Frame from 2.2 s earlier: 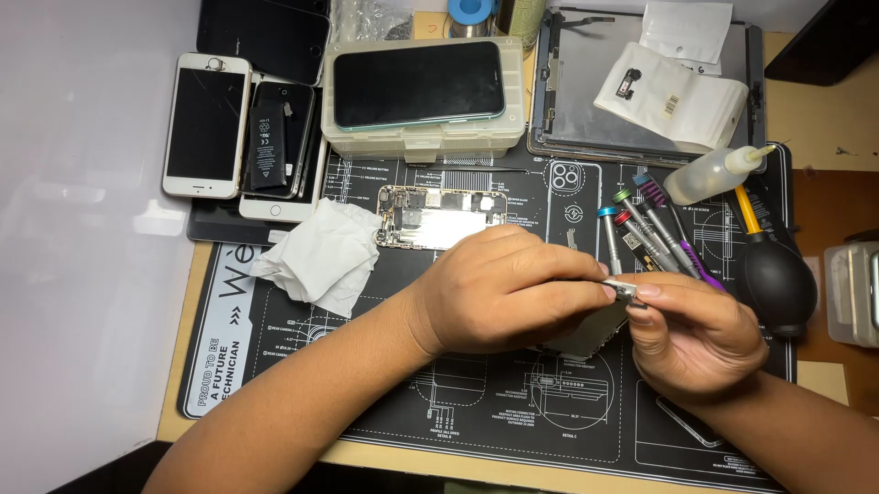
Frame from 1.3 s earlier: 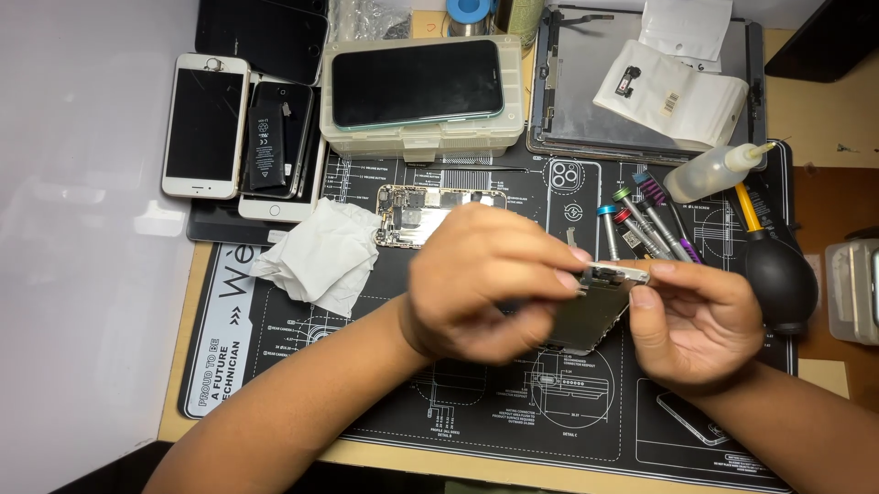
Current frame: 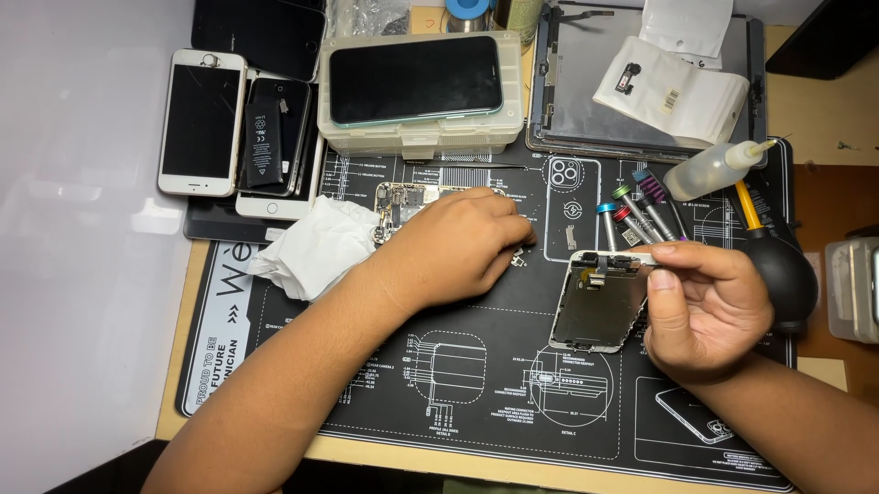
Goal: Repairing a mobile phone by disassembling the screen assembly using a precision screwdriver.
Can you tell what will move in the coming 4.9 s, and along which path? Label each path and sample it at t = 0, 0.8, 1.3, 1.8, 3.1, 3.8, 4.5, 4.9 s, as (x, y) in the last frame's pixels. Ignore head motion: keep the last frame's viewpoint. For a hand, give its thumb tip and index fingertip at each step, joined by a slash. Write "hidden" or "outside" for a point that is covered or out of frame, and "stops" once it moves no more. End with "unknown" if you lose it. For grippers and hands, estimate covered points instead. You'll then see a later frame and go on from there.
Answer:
white-framed phone screen assembly: (599, 302) (594, 304) (594, 304) (584, 296) (534, 293) (529, 291) (524, 289) (529, 310)
left hand: (506, 249)/(523, 243) (585, 293)/(607, 240) (569, 272)/(587, 255) (583, 293)/(580, 272) (552, 260)/(607, 204) (576, 282)/(613, 219) (575, 256)/(618, 222) (575, 306)/(607, 224)
right hand: (662, 271)/(668, 250) (645, 276)/(660, 248) (646, 279)/(653, 247) (654, 279)/(661, 257) (621, 270)/(603, 253) (617, 271)/(598, 253) (618, 275)/(594, 245) (621, 270)/(625, 234)

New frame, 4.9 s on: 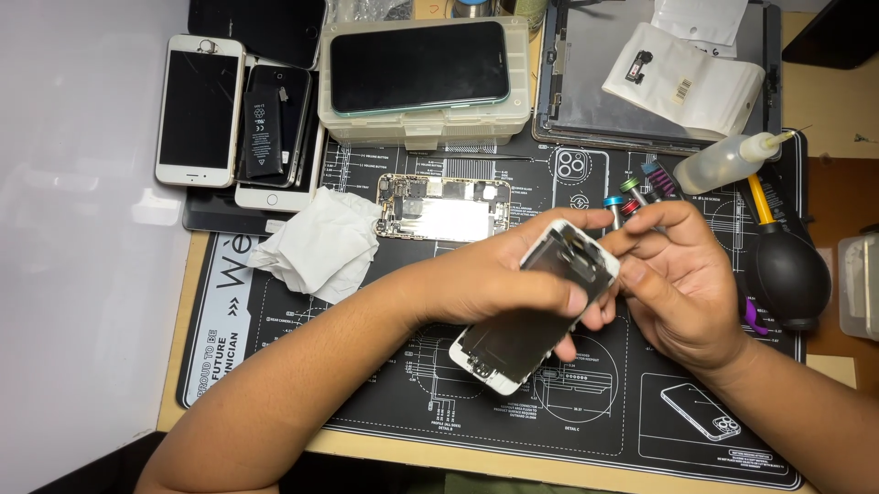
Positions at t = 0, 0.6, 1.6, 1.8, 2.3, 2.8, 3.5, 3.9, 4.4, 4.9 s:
white-framed phone screen assembly: (534, 307) (604, 205) (607, 213) (628, 227) (551, 222) (538, 221) (540, 222) (559, 234) (541, 229) (563, 230)
left hand: (582, 305)/(616, 220) (564, 214)/(576, 172) (558, 217)/(529, 193) (583, 265)/(565, 231) (559, 274)/(605, 230) (560, 276)/(588, 220) (564, 277)/(583, 224) (570, 292)/(594, 238) (564, 273)/(596, 220) (584, 302)/(622, 243)
right hand: (629, 267)/(634, 230) (664, 248)/(710, 178) (645, 274)/(768, 204) (676, 244)/(798, 201) (659, 283)/(670, 268) (579, 325)/(568, 309) (568, 324)/(556, 308) (573, 324)/(564, 311) (562, 330)/(575, 317) (577, 327)/(563, 322)

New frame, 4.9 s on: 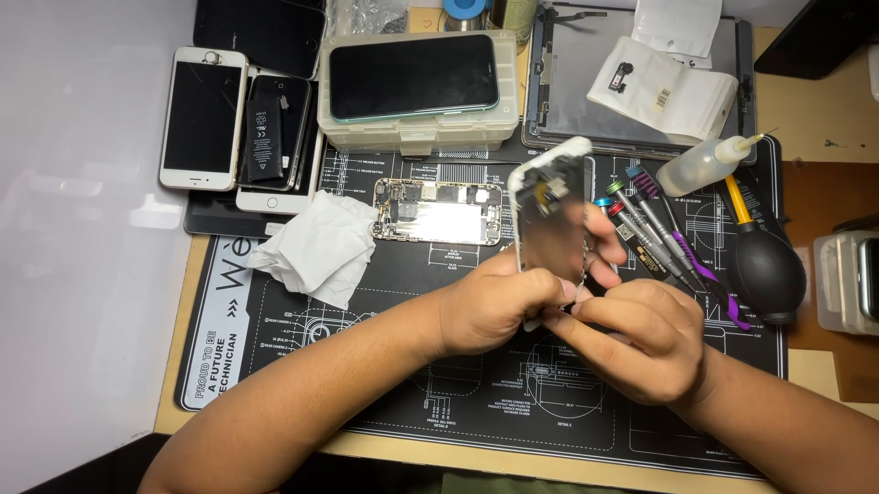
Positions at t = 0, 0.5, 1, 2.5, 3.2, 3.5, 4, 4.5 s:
white-framed phone screen assembly: (552, 226) (615, 292) (663, 268) (587, 322) (586, 318) (585, 317) (588, 314) (589, 309)
left hand: (573, 293)/(608, 237) (589, 341)/(618, 295) (499, 228)/(500, 220) (568, 237)/(591, 211) (562, 220)/(581, 217) (570, 226)/(587, 197) (597, 255)/(591, 252) (592, 260)/(585, 258)
right hand: (568, 319)/(554, 313) (651, 281)/(649, 274) (706, 257)/(706, 233) (608, 289)/(601, 299) (608, 282)/(602, 295) (603, 280)/(602, 295) (601, 277)/(601, 293) (603, 271)/(598, 286)

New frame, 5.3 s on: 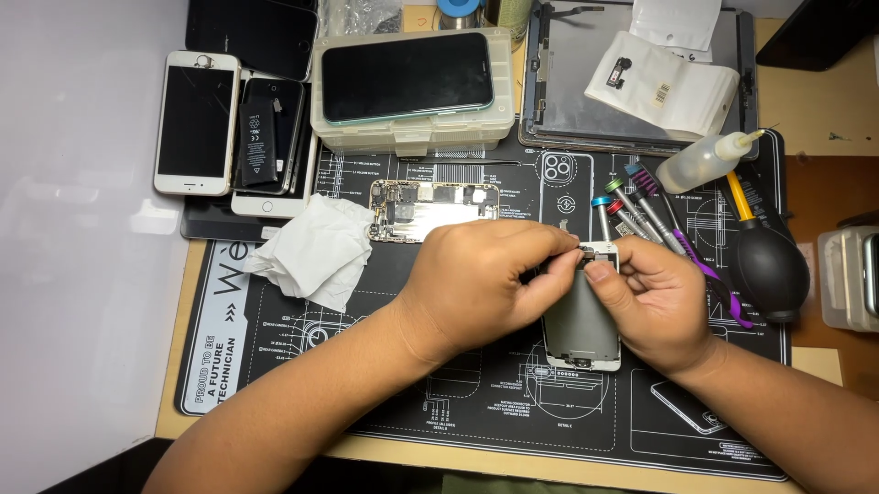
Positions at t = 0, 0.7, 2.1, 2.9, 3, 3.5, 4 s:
white-framed phone screen assembly: (582, 307) (587, 316) (601, 317) (600, 319) (597, 321) (591, 329) (582, 326)
left hand: (572, 252)/(569, 251) (578, 284)/(592, 258) (499, 249)/(487, 237) (515, 236)/(510, 236) (542, 242)/(544, 240) (589, 290)/(622, 273) (597, 279)/(609, 271)
right hand: (595, 269)/(586, 270) (608, 270)/(602, 281) (635, 269)/(626, 283) (631, 275)/(625, 289) (624, 277)/(623, 296) (617, 283)/(609, 288) (614, 272)/(597, 273)

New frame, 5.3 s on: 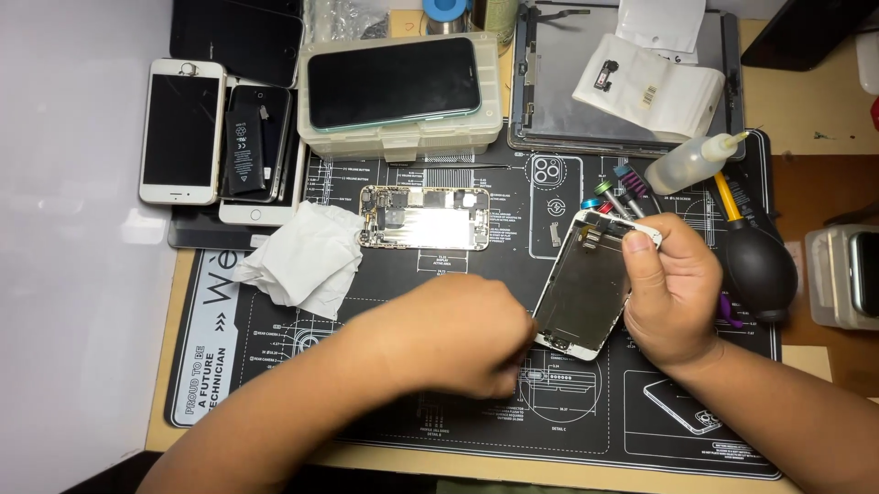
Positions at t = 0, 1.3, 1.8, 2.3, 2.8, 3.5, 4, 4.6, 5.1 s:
white-framed phone screen assembly: (586, 285) (566, 320) (564, 319) (570, 310) (569, 280) (446, 354) (435, 349) (455, 342) (450, 341)
red-capped precision screwdriver: (613, 213) (613, 213) (613, 213) (613, 213) (613, 213) (621, 241) (628, 237) (600, 272) (572, 253)
left hand: (508, 372)/(492, 350) (566, 269)/(580, 257) (575, 268)/(582, 265) (592, 303)/(585, 269) (573, 273)/(570, 255) (499, 372)/(488, 354) (498, 363)/(489, 350) (517, 337)/(511, 332) (512, 344)/(505, 336)
right hand: (636, 236)/(627, 251) (606, 263)/(572, 260) (597, 273)/(578, 269) (623, 285)/(599, 278) (688, 285)/(627, 259) (613, 221)/(629, 217) (626, 218)/(636, 217) (622, 268)/(685, 228) (595, 254)/(634, 220)

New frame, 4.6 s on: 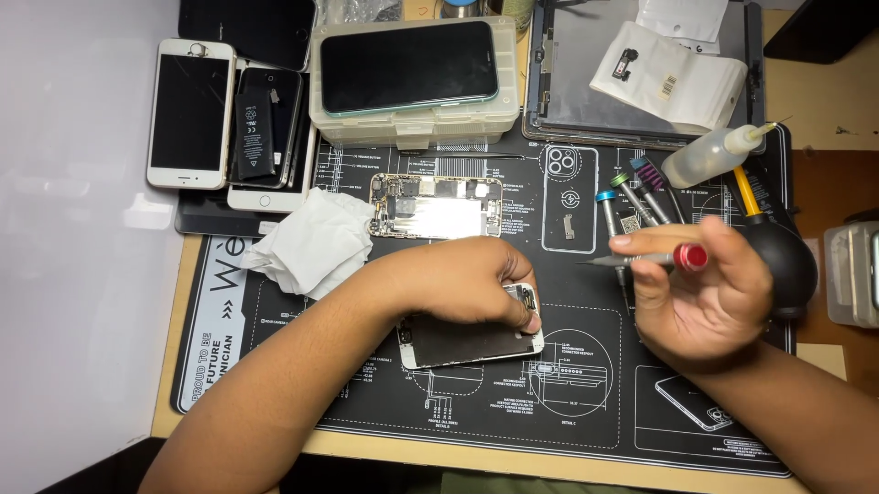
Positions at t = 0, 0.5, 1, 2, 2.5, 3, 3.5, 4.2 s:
red-capped precision screwdriver: (646, 259) (610, 241) (612, 237) (613, 226) (616, 219) (617, 219) (639, 244) (612, 338)
right hand: (644, 261)/(716, 220) (616, 246)/(659, 212) (616, 241)/(662, 207) (623, 212)/(669, 183) (638, 202)/(668, 168) (637, 203)/(667, 170) (665, 234)/(712, 205) (632, 347)/(613, 334)

